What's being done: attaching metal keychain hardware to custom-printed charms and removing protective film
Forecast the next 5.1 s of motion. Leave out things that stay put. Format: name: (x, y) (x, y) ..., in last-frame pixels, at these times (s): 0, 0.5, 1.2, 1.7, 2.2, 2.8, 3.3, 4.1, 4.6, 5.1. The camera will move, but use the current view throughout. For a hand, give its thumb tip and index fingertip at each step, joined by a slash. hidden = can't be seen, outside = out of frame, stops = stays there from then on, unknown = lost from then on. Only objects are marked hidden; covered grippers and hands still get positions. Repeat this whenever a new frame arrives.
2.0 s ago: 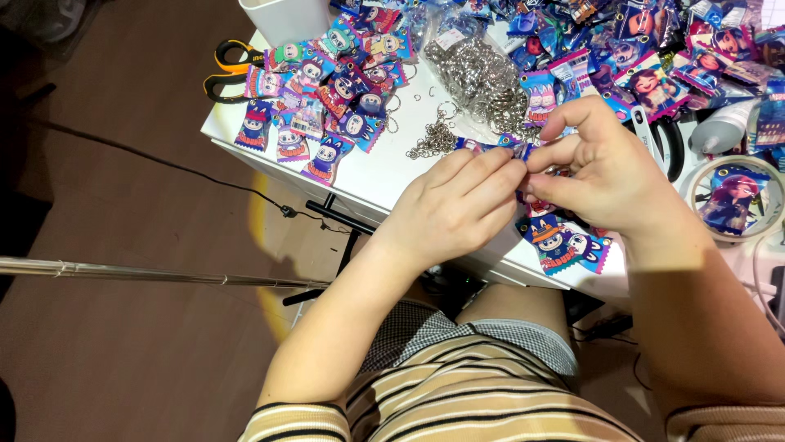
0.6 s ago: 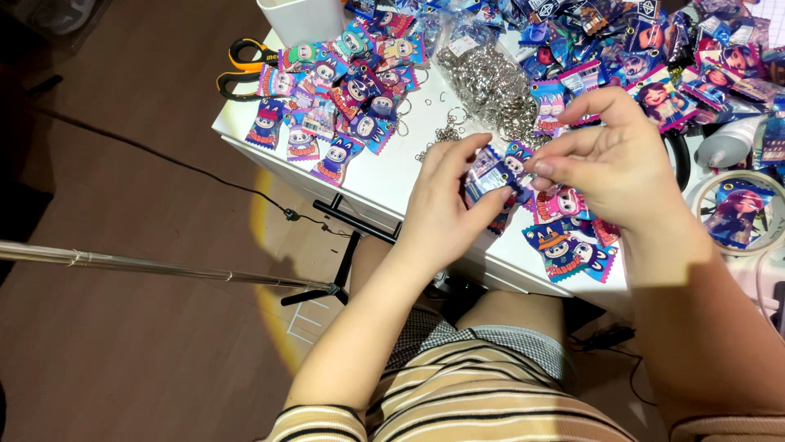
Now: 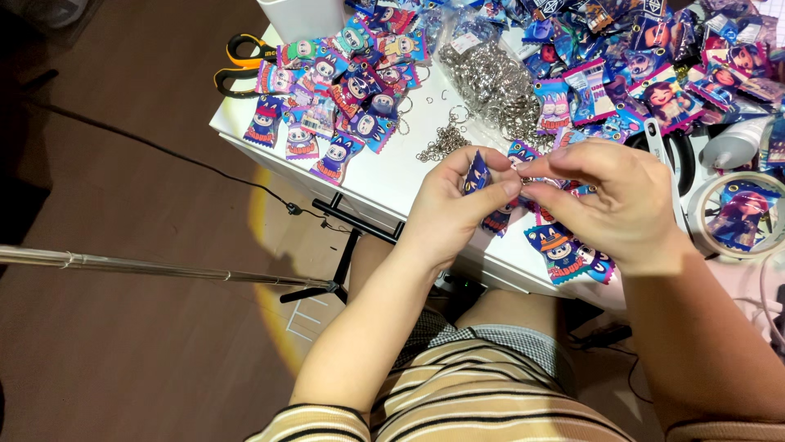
blue printed candy-packet charm: (476, 176) (478, 168) (466, 176) (451, 187) (468, 223) (483, 245) (495, 254) (485, 258) (486, 265) (488, 270)
metal keyring with chain: (530, 180) (523, 178) (514, 170) (578, 163) (498, 207) hidden hidden hidden (575, 258) (572, 265)
left hand: (516, 185)/(505, 170) (516, 176)/(503, 169) (503, 174)/(492, 165) (446, 200)/(466, 165) (469, 236)/(458, 206) (468, 270)/(482, 251) (492, 276)/(502, 271) (498, 300)/(508, 287) (495, 305)/(501, 298) (489, 302)/(492, 301)
right hand: (528, 190)/(557, 160) (522, 185)/(547, 158) (522, 174)/(518, 172) (585, 150)/(584, 144) (506, 216)/(504, 218) (514, 228)/(513, 229) (532, 249)/(533, 247) (535, 270)/(546, 251) (544, 277)/(559, 214) (539, 290)/(546, 229)

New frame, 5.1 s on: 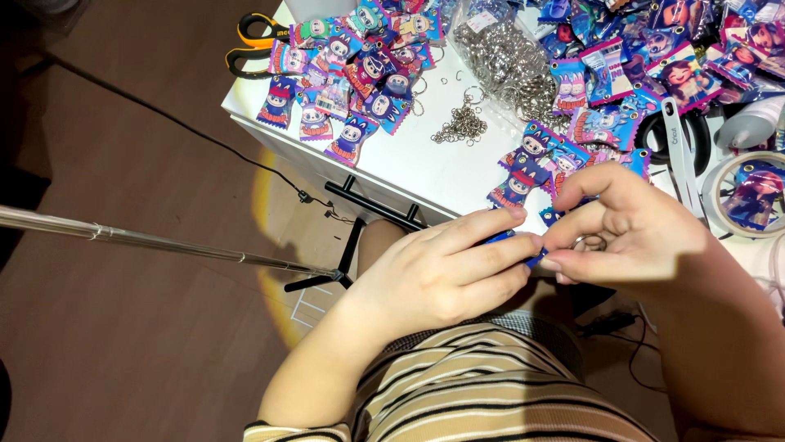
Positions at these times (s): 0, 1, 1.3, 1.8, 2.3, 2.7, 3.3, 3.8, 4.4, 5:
blue printed candy-packet charm: (513, 242) (512, 234) (527, 251) (517, 246) (516, 243) (515, 245) (516, 251) (507, 256) (500, 246) (506, 253)
metal keyring with chain: (590, 242) (576, 237) (544, 253) hidden hidden hidden hidden hidden hidden hidden
long white tweezers: (681, 157) (681, 157) (681, 157) (681, 157) (681, 157) (681, 157) (681, 157) (681, 157) (677, 155) (754, 202)
left hand: (515, 273)/(517, 273) (510, 266)/(527, 246) (523, 253)/(521, 240) (522, 274)/(529, 265) (519, 276)/(526, 266) (521, 278)/(526, 267) (525, 287)/(528, 273) (525, 302)/(535, 293) (515, 277)/(522, 281) (523, 287)/(528, 290)
right hand: (556, 267)/(564, 207) (541, 245)/(563, 205) (543, 259)/(553, 256) (547, 277)/(544, 262) (547, 279)/(544, 269) (544, 270)/(550, 263) (542, 283)/(548, 272) (557, 288)/(550, 273) (681, 195)/(696, 199) (721, 203)/(764, 152)

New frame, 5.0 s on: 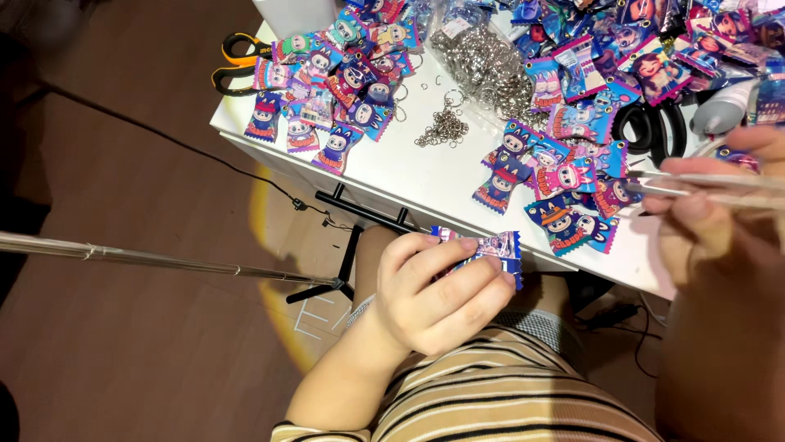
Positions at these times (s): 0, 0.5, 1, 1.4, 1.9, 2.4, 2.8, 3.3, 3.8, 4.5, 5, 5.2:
blue printed candy-packet charm: (483, 250) (475, 254) (487, 233) (498, 223) (493, 224) (498, 232) (496, 225) (503, 235) (509, 236) (507, 241) (511, 244) (513, 245)
long white tweezers: (724, 188) (651, 301) (680, 265) (680, 265) (668, 290) (676, 312) (695, 263) (680, 266) (689, 332) (699, 320) (704, 340) (704, 341)
left hand: (501, 282)/(507, 285) (497, 293)/(506, 290) (504, 275)/(514, 267) (513, 264)/(525, 257) (508, 264)/(516, 258) (511, 272)/(523, 265) (509, 261)/(520, 258) (515, 273)/(527, 273) (509, 270)/(524, 259) (513, 285)/(531, 273) (514, 285)/(533, 279) (516, 285)/(537, 279)
right hand: (693, 190)/(731, 139) (571, 317)/(619, 276) (555, 280)/(593, 236) (548, 266)/(592, 223) (544, 273)/(594, 246) (554, 277)/(607, 279) (573, 259)/(645, 236) (558, 278)/(607, 243) (565, 296)/(634, 294) (575, 301)/(645, 291) (581, 312)/(632, 304) (584, 308)/(636, 305)

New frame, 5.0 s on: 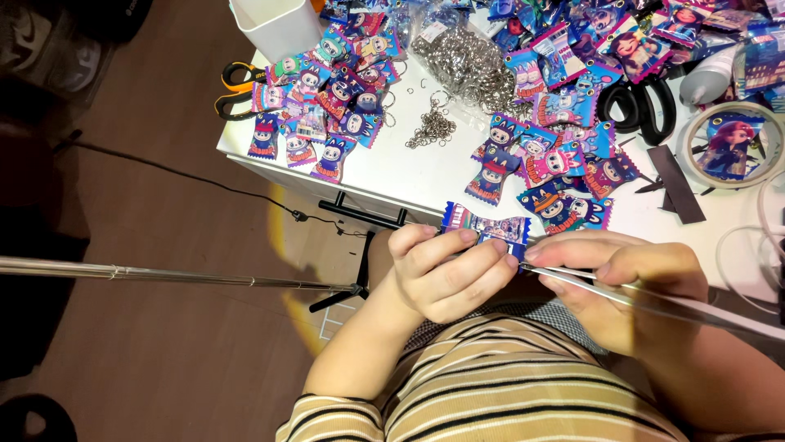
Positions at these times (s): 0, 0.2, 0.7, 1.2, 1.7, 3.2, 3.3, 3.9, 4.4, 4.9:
blue printed candy-packet charm: (488, 231) (490, 231) (485, 230) (489, 235) (496, 238) (518, 256) (519, 257) (511, 277) (507, 280) (508, 288)
metal keyring with chain: hidden hidden hidden hidden hidden hidden (524, 292) (528, 299) (530, 301) (529, 311)
long white tweezers: (656, 301) (657, 302) (653, 286) (653, 300) (656, 307) (656, 319) (656, 320) (660, 323) (666, 336) (666, 352)
left hand: (494, 269)/(512, 262) (495, 268)/(516, 262) (486, 268)/(505, 259) (492, 273)/(510, 267) (497, 280)/(517, 275) (519, 278)/(522, 264) (518, 278)/(520, 264) (523, 286)/(526, 273) (525, 292)/(529, 279) (529, 295)/(531, 287)
right hand: (563, 290)/(607, 276) (565, 285)/(610, 277) (552, 290)/(589, 258) (547, 289)/(541, 269) (551, 293)/(540, 280) (551, 298)/(545, 278) (551, 298)/(545, 277) (557, 304)/(551, 282) (567, 312)/(565, 286) (556, 319)/(558, 288)

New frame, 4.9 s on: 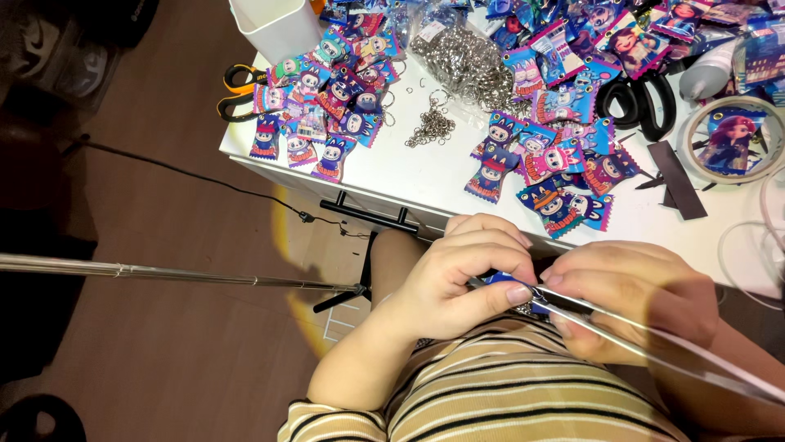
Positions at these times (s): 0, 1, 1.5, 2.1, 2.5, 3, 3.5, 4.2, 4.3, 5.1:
blue printed candy-packet charm: (507, 284) (506, 288) (510, 290) (510, 292) (505, 278) (525, 269) (518, 266) (495, 253) (497, 246) (484, 253)
metal keyring with chain: (527, 307) (519, 315) (529, 311) (528, 317) (537, 297) hidden hidden (507, 264) (491, 259) (489, 253)
long white tweezers: (665, 346) (660, 366) (664, 366) (665, 368) (682, 316) (668, 320) (661, 317) (689, 239) (682, 232) (661, 309)
left hand: (528, 291)/(530, 283) (528, 292)/(534, 289) (527, 296)/(535, 291) (531, 299)/(533, 294) (526, 286)/(531, 277) (513, 291)/(521, 283) (509, 290)/(518, 280) (498, 247)/(497, 240) (485, 237)/(482, 226) (476, 246)/(480, 239)
right hand: (554, 314)/(556, 283) (554, 320)/(556, 292) (563, 333)/(558, 294) (564, 332)/(557, 302) (582, 310)/(573, 288) (562, 296)/(560, 282) (560, 295)/(553, 283) (603, 268)/(587, 251) (579, 277)/(571, 274) (569, 274)/(555, 274)

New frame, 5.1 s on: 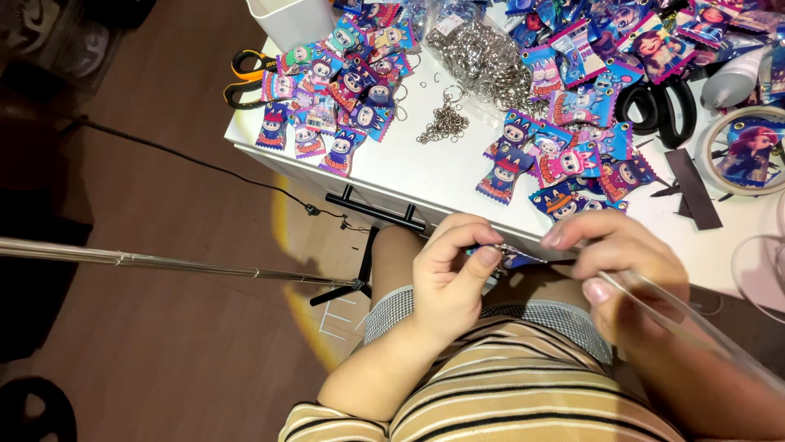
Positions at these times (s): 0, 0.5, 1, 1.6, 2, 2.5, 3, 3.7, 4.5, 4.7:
blue printed candy-packet charm: (500, 255) (497, 260) (500, 270) (504, 285) (502, 286) (507, 285) (496, 287) (496, 287) (499, 247) (487, 229)
metal keyring with chain: (507, 255) (522, 264) (536, 273) (534, 287) (535, 289) (530, 292) (528, 301) (525, 305) (503, 267) (490, 242)
long white tweezers: (687, 322) (597, 376) (702, 338) (687, 334) (682, 322) (667, 347) (664, 365) (660, 371) (694, 336) (550, 232)
left hand: (493, 248)/(497, 241) (510, 260)/(515, 248) (523, 273)/(521, 259) (516, 289)/(522, 276) (518, 291)/(523, 278) (517, 287)/(523, 280) (518, 301)/(522, 288) (517, 301)/(518, 293) (500, 247)/(497, 232) (482, 226)/(477, 214)
right hand: (591, 281)/(574, 280) (524, 267)/(570, 298) (623, 304)/(570, 275) (579, 293)/(558, 271) (572, 315)/(580, 283) (546, 316)/(549, 288) (538, 326)/(542, 298) (533, 322)/(535, 295) (571, 287)/(554, 284) (529, 249)/(517, 242)

